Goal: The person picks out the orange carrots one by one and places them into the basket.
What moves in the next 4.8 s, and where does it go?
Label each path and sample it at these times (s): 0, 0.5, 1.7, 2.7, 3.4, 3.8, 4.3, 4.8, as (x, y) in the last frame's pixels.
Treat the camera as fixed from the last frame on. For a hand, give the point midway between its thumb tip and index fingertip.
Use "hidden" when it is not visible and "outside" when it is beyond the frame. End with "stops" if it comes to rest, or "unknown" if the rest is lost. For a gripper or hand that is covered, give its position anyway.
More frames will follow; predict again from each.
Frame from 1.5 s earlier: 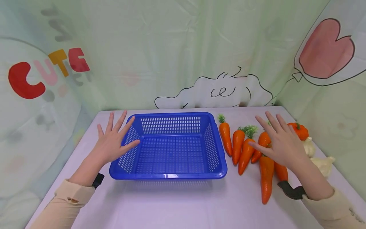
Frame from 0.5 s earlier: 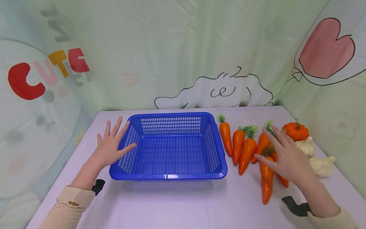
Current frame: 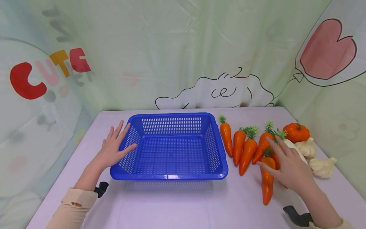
orange carrot with green top: (268, 179) (268, 179) (268, 179) (267, 177) (255, 161) (240, 147) (227, 138) (214, 132)
right hand: (271, 150) (269, 156) (268, 170) (271, 167) (260, 150) (247, 136) (232, 128) (219, 122)

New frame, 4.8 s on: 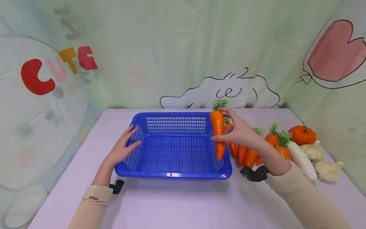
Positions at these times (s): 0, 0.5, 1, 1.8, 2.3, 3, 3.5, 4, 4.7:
orange carrot with green top: (218, 132) (204, 129) (190, 126) (167, 132) (159, 138) (153, 145) (153, 148) (148, 150) (145, 153)
right hand: (223, 123) (209, 120) (195, 118) (171, 125) (163, 131) (157, 139) (159, 142) (159, 144) (155, 146)

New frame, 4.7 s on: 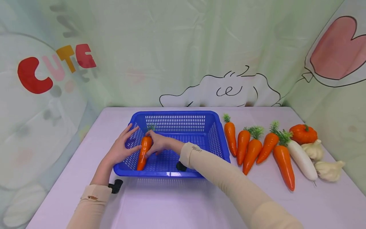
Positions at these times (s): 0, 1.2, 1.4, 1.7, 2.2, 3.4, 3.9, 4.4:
right hand: (154, 145) (169, 140) (175, 139) (184, 136) (198, 138) (256, 149) (281, 151) (289, 151)

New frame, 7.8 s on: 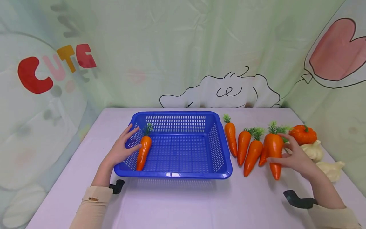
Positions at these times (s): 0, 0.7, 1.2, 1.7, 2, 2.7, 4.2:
orange carrot with green top: (274, 155) (261, 146) (249, 139) (234, 130) (226, 126) (203, 125) (166, 132)
right hand: (282, 145) (268, 136) (254, 128) (240, 120) (231, 117) (208, 117) (171, 125)

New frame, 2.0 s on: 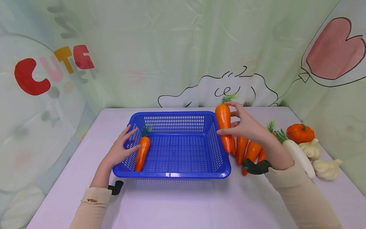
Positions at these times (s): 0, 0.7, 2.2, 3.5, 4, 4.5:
orange carrot with green top: (225, 126) (202, 125) (165, 132) (157, 145) (157, 148) (155, 151)
right hand: (229, 116) (207, 117) (170, 126) (162, 139) stops

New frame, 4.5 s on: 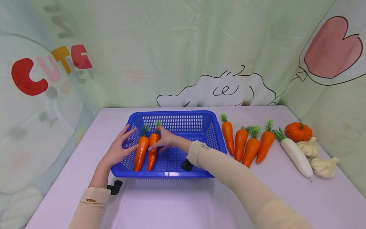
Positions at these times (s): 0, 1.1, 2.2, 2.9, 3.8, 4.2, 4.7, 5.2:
right hand: (161, 139) (171, 128) (205, 123) (233, 122) (263, 126) (272, 128) (274, 132) (273, 136)

